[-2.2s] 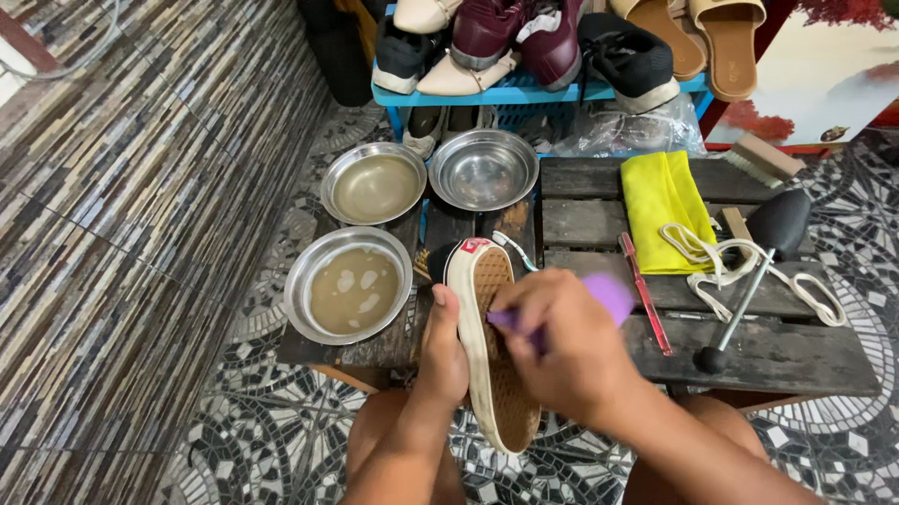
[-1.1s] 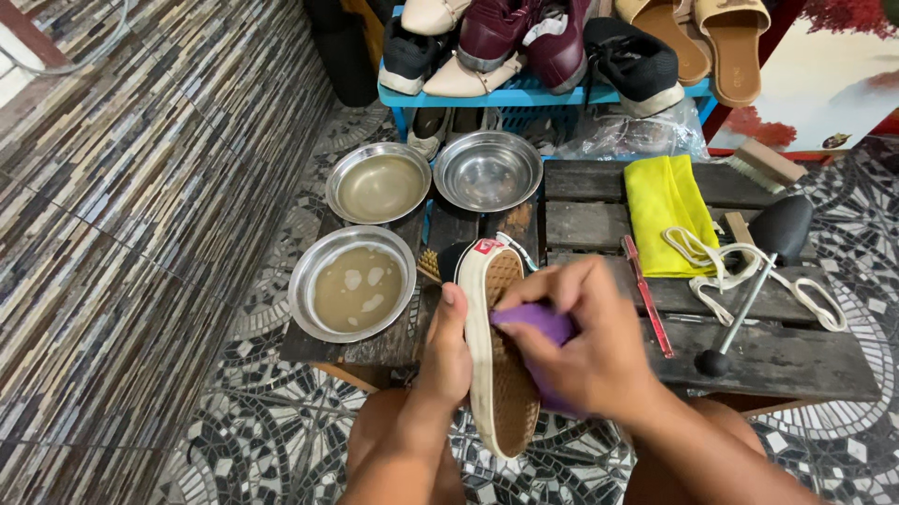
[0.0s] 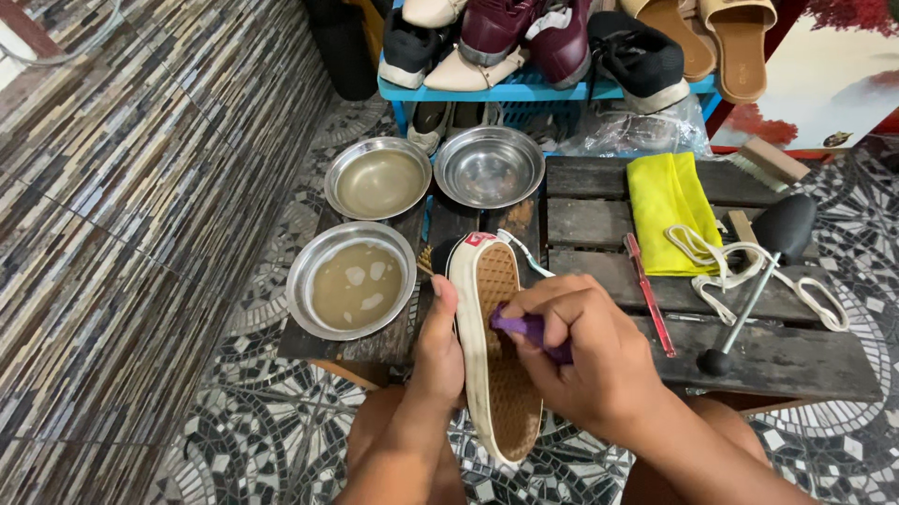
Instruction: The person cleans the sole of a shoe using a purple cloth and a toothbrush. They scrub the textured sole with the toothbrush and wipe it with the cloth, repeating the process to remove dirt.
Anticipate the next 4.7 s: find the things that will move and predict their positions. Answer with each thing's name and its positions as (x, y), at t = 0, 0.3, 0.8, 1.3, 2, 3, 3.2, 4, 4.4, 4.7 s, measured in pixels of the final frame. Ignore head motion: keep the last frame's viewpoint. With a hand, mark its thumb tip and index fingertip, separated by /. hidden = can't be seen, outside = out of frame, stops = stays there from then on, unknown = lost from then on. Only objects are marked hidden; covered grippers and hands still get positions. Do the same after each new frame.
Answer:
sneaker with brown waffle sole: (497, 348) (496, 348) (497, 350) (489, 344) (491, 342) (478, 337) stops
purple cloth: (534, 331) (597, 296) (558, 340) (579, 305) (531, 330) (578, 301) (517, 335) (571, 303) (541, 348) (521, 335)
left hand: (438, 280)/(507, 266) (445, 276)/(507, 266) (434, 278)/(516, 260) (437, 280)/(492, 265) (432, 281)/(489, 262) (413, 280)/(499, 284) (413, 282)/(495, 276) (411, 274)/(498, 277) stops
right hand: (523, 325)/(559, 343) (512, 317)/(522, 337) (532, 310)/(593, 302) (510, 325)/(520, 344) (500, 330)/(553, 317) (505, 330)/(517, 358) (495, 334)/(541, 336) (498, 328)/(511, 348) (503, 319)/(563, 304) (504, 332)/(546, 342)

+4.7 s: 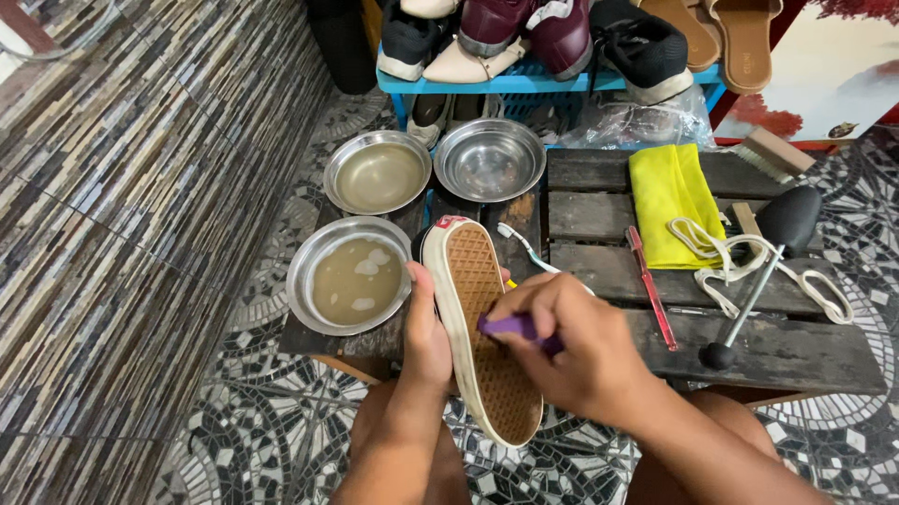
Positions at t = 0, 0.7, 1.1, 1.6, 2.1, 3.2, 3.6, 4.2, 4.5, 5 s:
purple cloth: (523, 330) (547, 346) (516, 326) (508, 322) (513, 326) (540, 326) (578, 298) (539, 319) (555, 297) (596, 285)
left hand: (407, 268)/(497, 268) (404, 273)/(494, 269) (411, 270)/(509, 276) (424, 273)/(507, 257) (424, 277)/(500, 271) (423, 275)/(517, 278) (426, 277)/(512, 277) (432, 281)/(496, 263) (429, 278)/(478, 252) (445, 274)/(469, 236)
right hand: (505, 327)/(548, 337) (523, 316)/(575, 303) (510, 325)/(549, 345) (505, 318)/(539, 341) (505, 325)/(547, 341) (520, 337)/(542, 296) (520, 329)/(530, 324) (515, 312)/(554, 302) (532, 289)/(570, 282) (511, 294)/(521, 313)

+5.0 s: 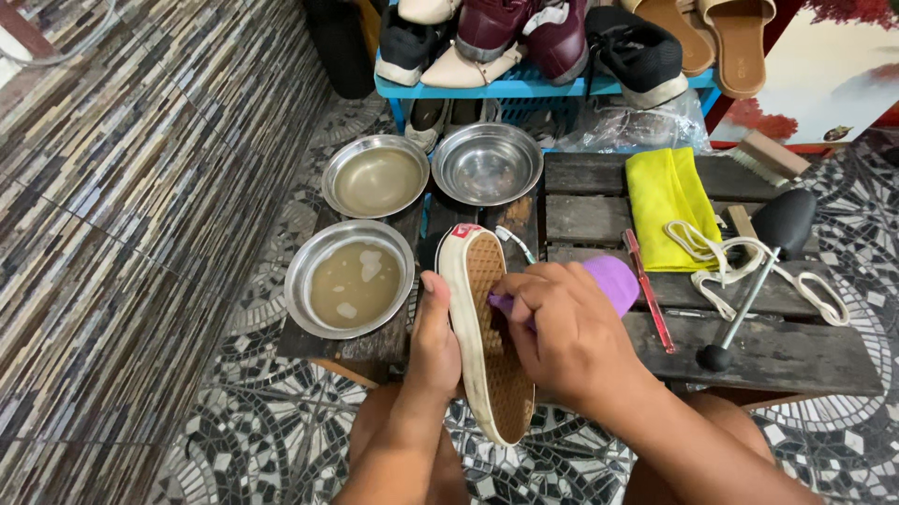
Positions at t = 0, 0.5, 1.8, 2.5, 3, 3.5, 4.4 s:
sneaker with brown waffle sole: (485, 334) (488, 340) (483, 338) (492, 344) (502, 347) (492, 345) (485, 334)
purple cloth: (593, 288) (563, 307) (563, 314) (558, 345) (641, 277) (585, 316) (534, 320)
left hand: (443, 277)/(467, 239) (411, 270)/(507, 282) (410, 274)/(500, 272) (430, 277)/(510, 259) (449, 285)/(501, 270) (427, 279)/(511, 273) (417, 272)/(508, 275)
right hand: (509, 297)/(519, 316) (538, 295)/(590, 288) (535, 290)/(594, 288) (520, 304)/(570, 298) (550, 278)/(543, 297) (548, 278)/(608, 275) (520, 316)/(559, 324)

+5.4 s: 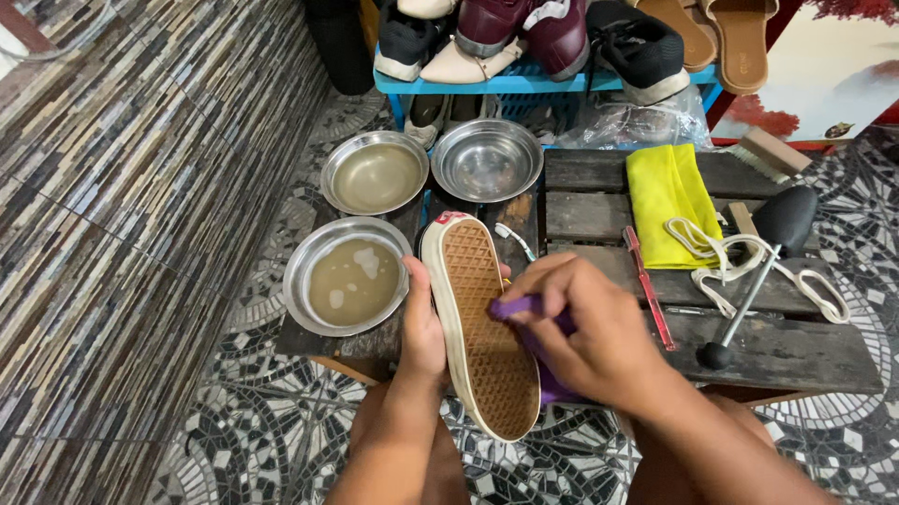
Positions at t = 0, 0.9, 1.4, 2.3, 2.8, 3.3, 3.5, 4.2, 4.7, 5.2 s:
sneaker with brown waffle sole: (480, 327) (477, 327) (477, 324) (480, 335) (477, 332) (474, 323) (477, 326) (491, 341) (499, 344) (468, 323)
purple cloth: (545, 332) (555, 340) (589, 299) (558, 316) (527, 346) (626, 360) (575, 386) (560, 295) (588, 276) (629, 287)
left hand: (406, 262)/(499, 265) (398, 268)/(489, 262) (408, 270)/(497, 267) (401, 259)/(493, 254) (398, 261)/(487, 254) (405, 263)/(503, 270) (395, 264)/(485, 251) (416, 269)/(514, 277) (437, 269)/(520, 262) (368, 275)/(456, 236)
right hand: (520, 306)/(554, 314) (522, 299)/(581, 292) (517, 306)/(516, 322) (536, 316)/(586, 318) (509, 342)/(545, 354) (490, 350)/(504, 366) (519, 327)/(576, 296) (552, 289)/(582, 307) (520, 347)/(515, 350) (644, 221)/(676, 186)

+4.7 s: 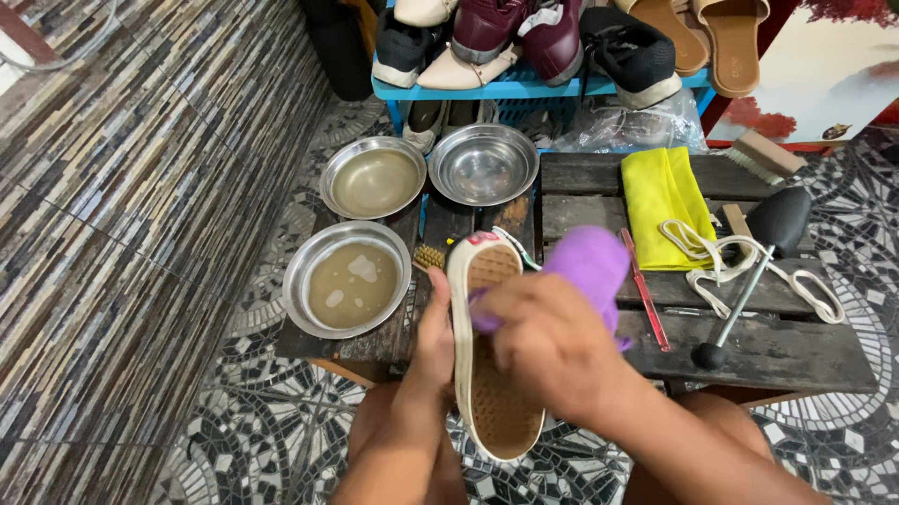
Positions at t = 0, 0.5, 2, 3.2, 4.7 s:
sneaker with brown waffle sole: (493, 345) (461, 324) (394, 308) (318, 291) (339, 288)
purple cloth: (579, 278) (622, 288) (651, 264) stops
white and teal toothbrush: (530, 261) (530, 261) (532, 260) (404, 182) (397, 201)
left hand: (431, 272)/(514, 265) (364, 279)/(450, 239) (364, 335)/(406, 226) (240, 263)/(311, 228) (263, 255)/(337, 226)
right hand: (509, 347)/(506, 351) (634, 224)/(665, 188) (547, 282)/(559, 268) (426, 181)/(431, 180) (423, 220)/(442, 222)

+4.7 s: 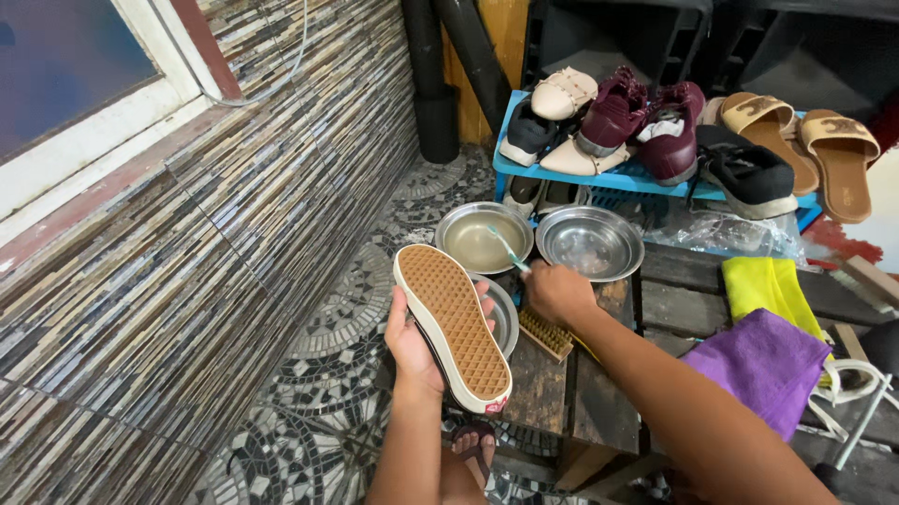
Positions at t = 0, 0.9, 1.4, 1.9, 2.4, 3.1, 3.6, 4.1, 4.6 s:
sneaker with brown waffle sole: (452, 330) (497, 348) (556, 368) (566, 372) (561, 375) (566, 379) (566, 378) (571, 382) (586, 400)
white and teal toothbrush: (517, 261) (582, 299) (620, 364) (644, 347) (626, 358) (636, 352) (647, 358) (641, 375) (622, 396)
left hand: (397, 287)/(458, 273) (444, 305)/(511, 293) (499, 318)/(584, 323) (508, 320)/(599, 335) (501, 323)/(599, 346) (507, 322)/(604, 349) (512, 324)/(604, 350) (515, 328)/(609, 355) (544, 331)/(633, 373)
right hand: (525, 281)/(540, 287) (640, 317)/(598, 290) (647, 364)/(644, 359) (664, 350)/(666, 337) (658, 357)/(649, 356) (664, 350)/(658, 352) (671, 349)/(661, 347) (671, 362)/(656, 367) (639, 368)/(626, 379)

